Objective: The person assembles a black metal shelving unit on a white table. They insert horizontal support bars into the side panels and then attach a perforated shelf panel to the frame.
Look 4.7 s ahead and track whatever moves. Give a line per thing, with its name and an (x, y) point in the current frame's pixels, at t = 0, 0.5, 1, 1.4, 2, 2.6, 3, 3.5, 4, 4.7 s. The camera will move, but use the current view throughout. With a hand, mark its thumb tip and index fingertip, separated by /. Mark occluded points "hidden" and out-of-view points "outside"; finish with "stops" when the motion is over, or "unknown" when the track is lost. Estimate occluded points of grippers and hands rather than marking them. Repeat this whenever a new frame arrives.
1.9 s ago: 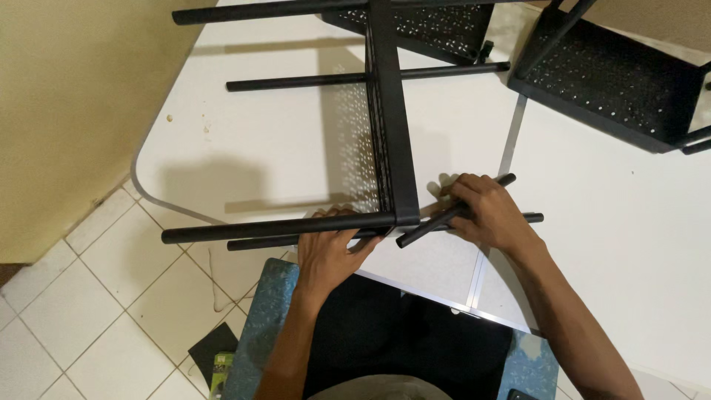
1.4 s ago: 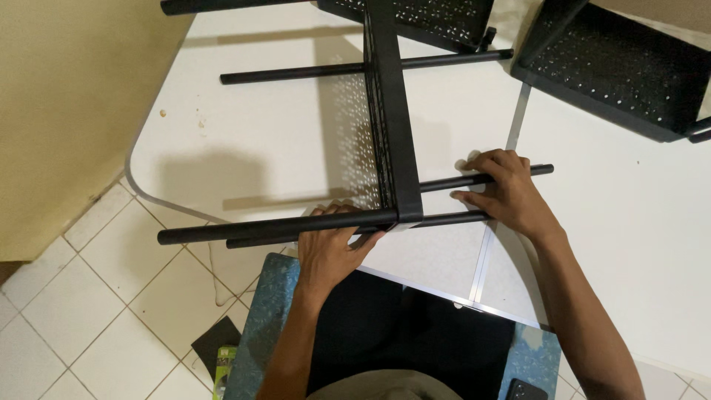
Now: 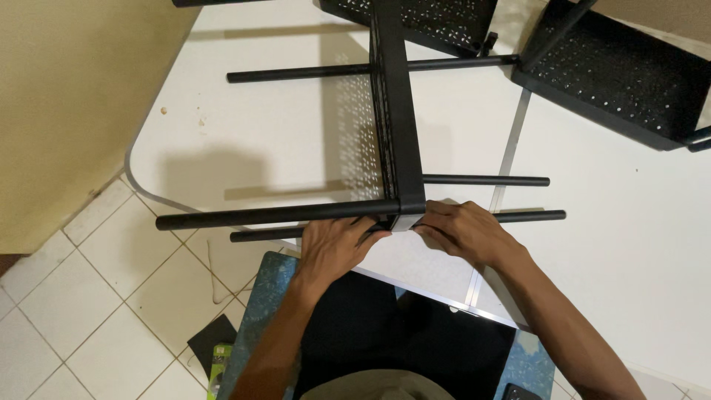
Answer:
black metal support bar: (493, 218) (484, 210) (485, 208) (485, 209) (470, 101) stops
black metal support bar: (306, 232) (304, 233) (297, 233) (279, 91) stops
black metal support bar: (278, 214) (278, 214) (278, 214) (278, 214) (287, 231) (277, 249) (339, 252) (448, 279) (524, 270) (504, 252)
left hand: (388, 237)/(376, 221) (386, 241)/(376, 224) (374, 227)/(356, 215) (385, 249)/(367, 232) (394, 229)/(371, 213) (349, 228)/(331, 245) (359, 265)/(367, 267) (392, 254)/(397, 249) (496, 317)/(488, 298) (482, 295)/(470, 277)
right hand: (423, 233)/(423, 226) (401, 244)/(402, 211) (394, 239)/(395, 229) (396, 242)/(394, 219) (408, 233)/(414, 227) (421, 227)/(426, 222) (417, 233)/(429, 205) (508, 313)/(509, 294) (544, 248)/(526, 219) (497, 253)/(491, 212)

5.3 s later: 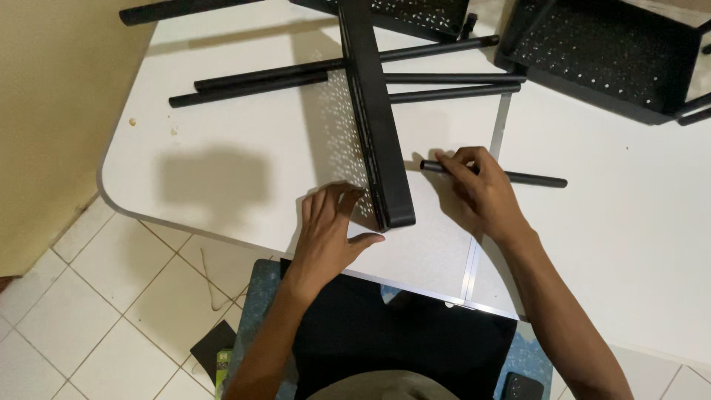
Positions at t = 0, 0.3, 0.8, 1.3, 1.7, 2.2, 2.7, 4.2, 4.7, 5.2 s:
black metal support bar: (494, 174) (480, 190) (479, 210) (479, 215) (474, 207) stops
left hand: (383, 244)/(359, 191) (390, 244)/(364, 188) (390, 245)/(365, 191) (391, 243)/(368, 188) (390, 243)/(367, 186) (384, 240)/(368, 217) (377, 235)/(373, 219) (376, 232)/(374, 220) (378, 233)/(371, 212) (375, 233)/(370, 215)
right hand: (453, 188)/(437, 155) (429, 209)/(427, 193) (431, 230)/(425, 215) (424, 230)/(421, 217) (423, 230)/(419, 219) (415, 228)/(414, 220) (415, 230)/(415, 217) (419, 230)/(415, 217) (427, 230)/(423, 214) (420, 231)/(420, 217)

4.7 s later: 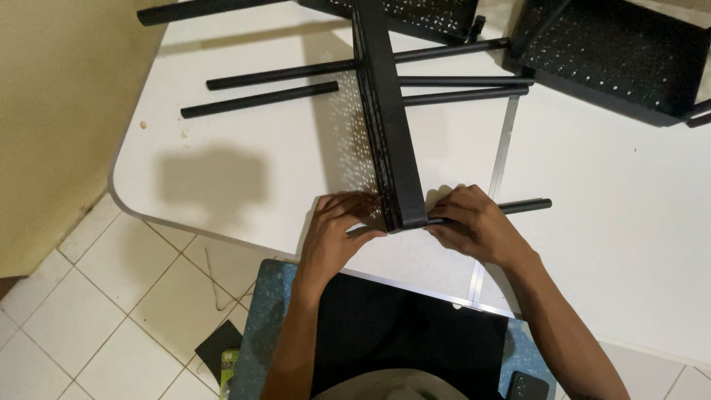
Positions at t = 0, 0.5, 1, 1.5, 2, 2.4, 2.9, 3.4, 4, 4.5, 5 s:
black metal support bar: (465, 81) (465, 81) (465, 81) (465, 81) (466, 82) (468, 72) (517, 191) (463, 240) (404, 243) (402, 247) (389, 246)
left hand: (383, 237)/(375, 216) (380, 238)/(375, 219) (387, 244)/(374, 210) (389, 243)/(372, 203) (388, 243)/(375, 203) (386, 243)/(371, 207) (429, 278)/(405, 240) (396, 251)/(386, 230) (319, 238)/(310, 216) (314, 242)/(310, 223) (298, 237)/(297, 220)
right hand: (433, 234)/(429, 218) (426, 236)/(426, 221) (429, 237)/(424, 218) (463, 93)/(461, 61) (459, 89)/(457, 76) (485, 92)/(490, 81) (526, 196)/(516, 180) (493, 243)/(484, 222) (465, 261)/(455, 242) (461, 262)/(449, 247) (450, 264)/(439, 249)

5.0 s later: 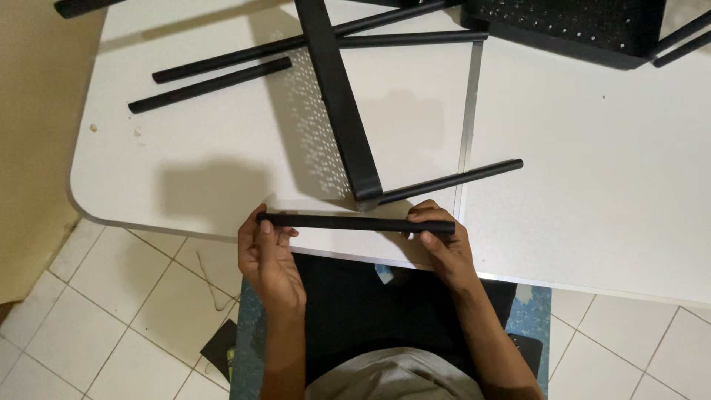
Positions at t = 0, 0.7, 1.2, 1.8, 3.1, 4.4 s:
black metal support bar: (355, 223) (334, 231) (386, 263) (220, 251) (278, 233) (279, 235)
left hand: (265, 225)/(263, 208) (232, 234)/(232, 219) (393, 277)/(379, 244) (302, 228)/(296, 201) (350, 224)/(347, 210) (333, 230)/(330, 214)
right hand: (420, 235)/(410, 222) (409, 238)/(402, 226) (373, 272)/(370, 257) (388, 244)/(380, 232) (402, 209)/(397, 201) (402, 209)/(397, 202)

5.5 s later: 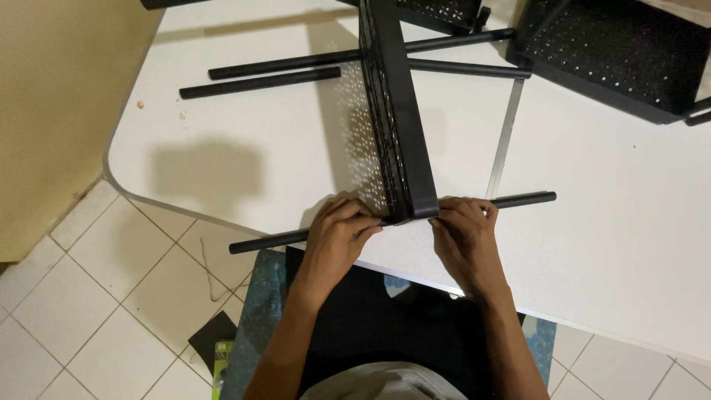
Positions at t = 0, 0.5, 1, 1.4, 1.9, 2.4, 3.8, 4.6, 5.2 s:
black perforated shelf panel with bars: (397, 103) (391, 102) (393, 99) (396, 91) stops
black metal support bar: (311, 234) (306, 236) (299, 231) (295, 212) stops
black metal support bar: (260, 82) (260, 82) (260, 82) (259, 80) (274, 124) (282, 211) (281, 207) (287, 210) (283, 213)
black metal support bar: (488, 204) (482, 204) (484, 202) (477, 195) stops
left hand: (379, 233)/(379, 221) (359, 235)/(357, 221) (349, 214)/(342, 203) (291, 82)/(300, 61) (321, 127)/(326, 110) (351, 214)/(354, 185) (362, 210)/(365, 187) (322, 224)/(316, 189) (307, 225)/(304, 200)
right hand: (431, 226)/(428, 217) (429, 226)/(427, 214) (440, 219)/(434, 195) (435, 115)/(445, 64) (441, 167)/(451, 126) (444, 221)/(443, 184) (427, 231)/(432, 198) (450, 217)/(449, 191) (438, 228)/(433, 211)

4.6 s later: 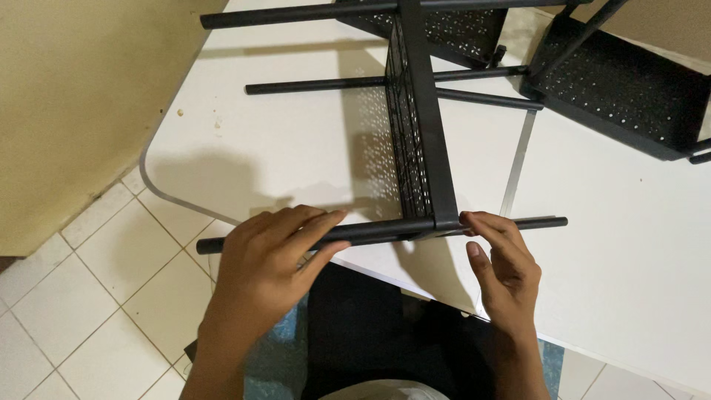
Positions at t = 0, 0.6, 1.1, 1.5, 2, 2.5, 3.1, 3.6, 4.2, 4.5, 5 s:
black perforated shelf panel with bars: (420, 118) (417, 121) (416, 120) (411, 126) (395, 120) (359, 112) (364, 111) stops
black metal support bar: (324, 239) (324, 239) (324, 239) (315, 246) (300, 235) (260, 216) stops
black metal support bar: (489, 99) (489, 99) (489, 99) (478, 114) (484, 156) (488, 158) (487, 162) stops
black metal support bar: (315, 237) (311, 240) (307, 235) (307, 237) (270, 224) (221, 198) (227, 193) (231, 191) stops
black metal support bar: (504, 226) (504, 226) (504, 226) (504, 226) (471, 230) (436, 234) stops
left hand: (344, 249)/(339, 214) (329, 249)/(327, 224) (349, 259)/(349, 242) (413, 259)/(393, 227) (374, 243)/(368, 228) (337, 236)/(326, 219) (337, 233)/(329, 216) (344, 233)/(330, 214) stops
right hand: (468, 245)/(468, 218) (454, 255)/(451, 237) (477, 169)/(472, 154) (442, 138)/(445, 104) (458, 168)/(455, 146) (463, 173)/(458, 154) (462, 174)/(457, 156) (461, 173)/(456, 155) (457, 176)/(454, 157) stops

